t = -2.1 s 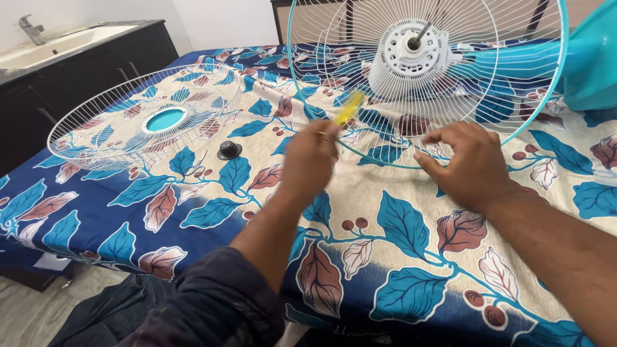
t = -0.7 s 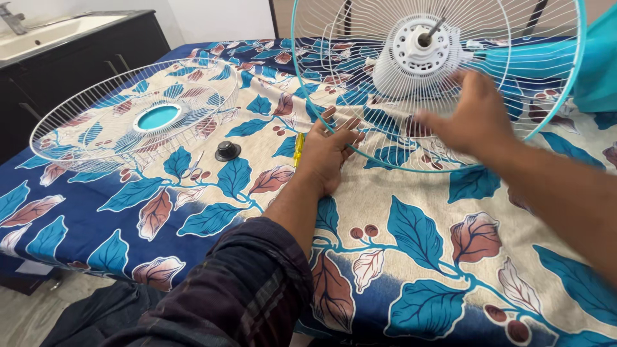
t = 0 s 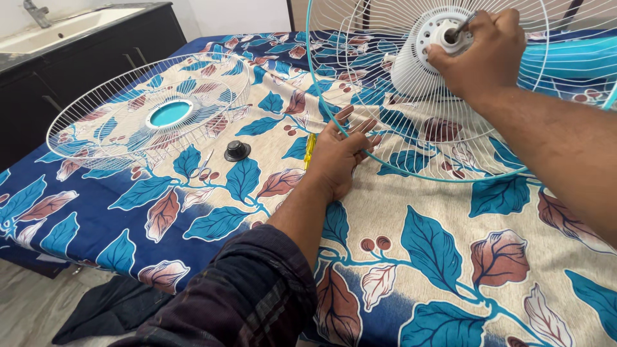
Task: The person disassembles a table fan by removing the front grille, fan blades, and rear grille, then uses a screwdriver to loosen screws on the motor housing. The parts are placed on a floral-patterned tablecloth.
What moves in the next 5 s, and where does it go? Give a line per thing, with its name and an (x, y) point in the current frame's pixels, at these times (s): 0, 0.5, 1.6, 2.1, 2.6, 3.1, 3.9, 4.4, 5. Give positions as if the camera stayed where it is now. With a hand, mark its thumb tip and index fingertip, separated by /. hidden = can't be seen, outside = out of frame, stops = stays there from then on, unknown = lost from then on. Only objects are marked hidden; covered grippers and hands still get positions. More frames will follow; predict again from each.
right hand: (438, 54)/(469, 31) (431, 51)/(446, 28) (435, 60)/(448, 24) (428, 60)/(462, 32) (436, 60)/(452, 25) (441, 64)/(445, 23) (435, 66)/(477, 42) (432, 60)/(472, 42) (466, 53)/(475, 29)

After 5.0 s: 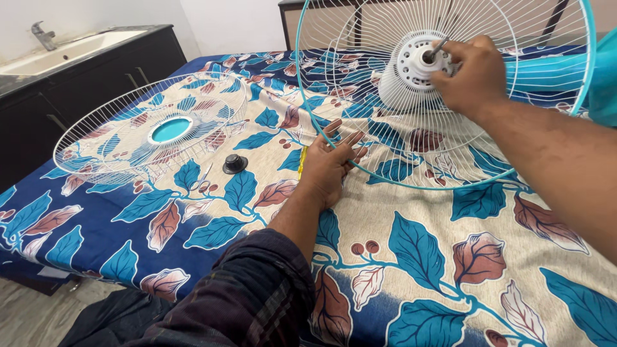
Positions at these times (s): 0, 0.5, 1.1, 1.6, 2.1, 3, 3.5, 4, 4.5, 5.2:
right hand: (444, 69)/(450, 47) (403, 69)/(451, 61) (456, 68)/(473, 59) (412, 71)/(455, 59) (432, 76)/(451, 64) (415, 76)/(450, 65) (417, 79)/(445, 50) (425, 66)/(442, 34) (429, 64)/(431, 41) (426, 77)/(434, 54)

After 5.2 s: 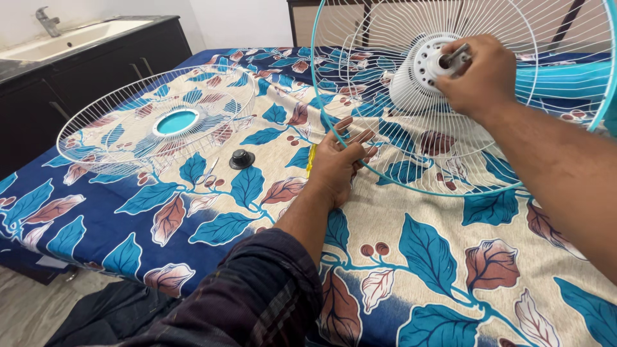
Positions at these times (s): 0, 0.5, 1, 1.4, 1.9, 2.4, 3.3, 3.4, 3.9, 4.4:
teal-rimmed rear fan grille: (446, 67) (447, 67) (438, 69) stops
left hand: (362, 151)/(351, 121) (359, 152)/(350, 121) (348, 148)/(329, 120) (393, 124)/(382, 67) (432, 118)/(430, 36) (430, 113)/(418, 50) (424, 103)/(430, 45) (426, 101)/(416, 71) (429, 95)/(419, 65) (450, 127)/(447, 118)
right hand: (442, 77)/(451, 54) (450, 85)/(466, 73) (550, 109)/outside (528, 143)/(566, 131) (532, 141)/(560, 131) (534, 138)/(559, 130) (530, 129)/(562, 124) stops

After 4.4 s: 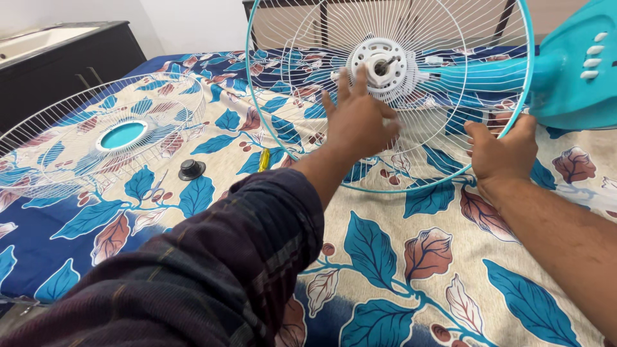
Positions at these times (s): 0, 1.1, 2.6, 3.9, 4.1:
white plastic lock nut: (381, 68) (385, 72) (392, 75) hidden hidden
left hand: (396, 129)/(394, 120) (317, 144)/(307, 131) (313, 145)/(306, 131) (304, 150)/(301, 130) (305, 152)/(301, 130)
right hand: (468, 123)/(498, 116) (384, 111)/(415, 74) (380, 95)/(382, 70) (564, 122)/(593, 102) (572, 111)/(585, 92)

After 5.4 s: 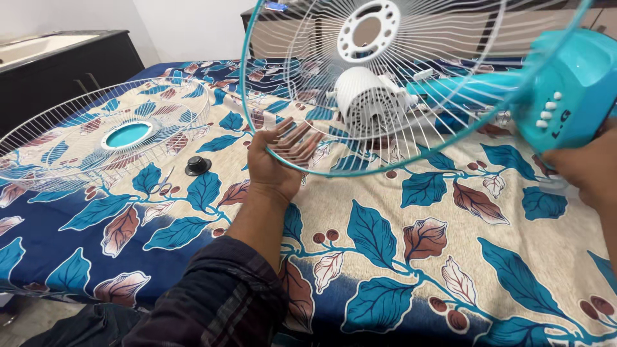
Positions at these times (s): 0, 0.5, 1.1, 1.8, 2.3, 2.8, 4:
teal-rimmed rear fan grille: (371, 37) (265, 63) (70, 129) (257, 62) (289, 71) (279, 84) (279, 84)
white plastic lock nut: hidden (474, 130) (303, 162) (316, 170) (319, 163) (315, 163) (275, 129)
teal fan body with white motor: (474, 91) (450, 95) stops
left hand: (271, 129)/(292, 117) (216, 104)/(227, 114) (68, 140)/(95, 159) (230, 66)/(238, 86) (268, 70)/(272, 87) (301, 126)/(305, 129) (66, 167)/(78, 188)
right hand: (537, 149)/(558, 115) (457, 135)/(472, 115) (295, 166)/(297, 155) (309, 185)/(316, 155) (309, 179)/(315, 150) (306, 179)/(322, 139) (280, 190)/(273, 166)

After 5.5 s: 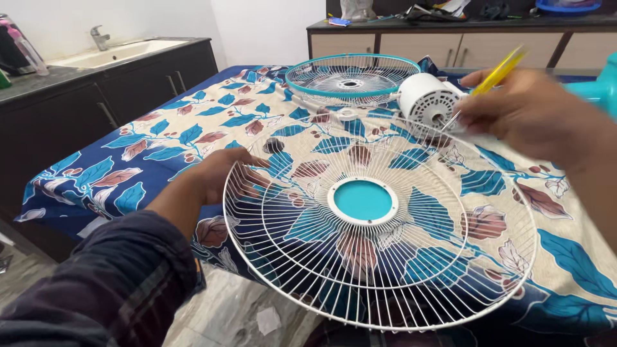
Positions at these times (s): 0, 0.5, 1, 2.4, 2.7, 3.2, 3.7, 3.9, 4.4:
yellow screwdriver: (487, 85) (373, 164) (368, 189) (371, 196) (373, 193) (373, 194) (374, 192) (371, 191) (491, 105)
left hand: (251, 159)/(268, 167) (335, 187)/(336, 160) (349, 245)/(352, 201) (384, 181)/(397, 159) (386, 188)/(385, 170) (386, 189)/(379, 171) (383, 182)/(377, 163) (380, 194)/(362, 165) (367, 232)/(373, 229)
right hand: (464, 98)/(464, 88) (363, 178)/(364, 165) (362, 202)/(355, 186) (369, 208)/(358, 190) (371, 208)/(360, 189) (384, 211)/(365, 196) (378, 202)/(366, 187) (376, 191)/(366, 189) (506, 89)/(485, 84)

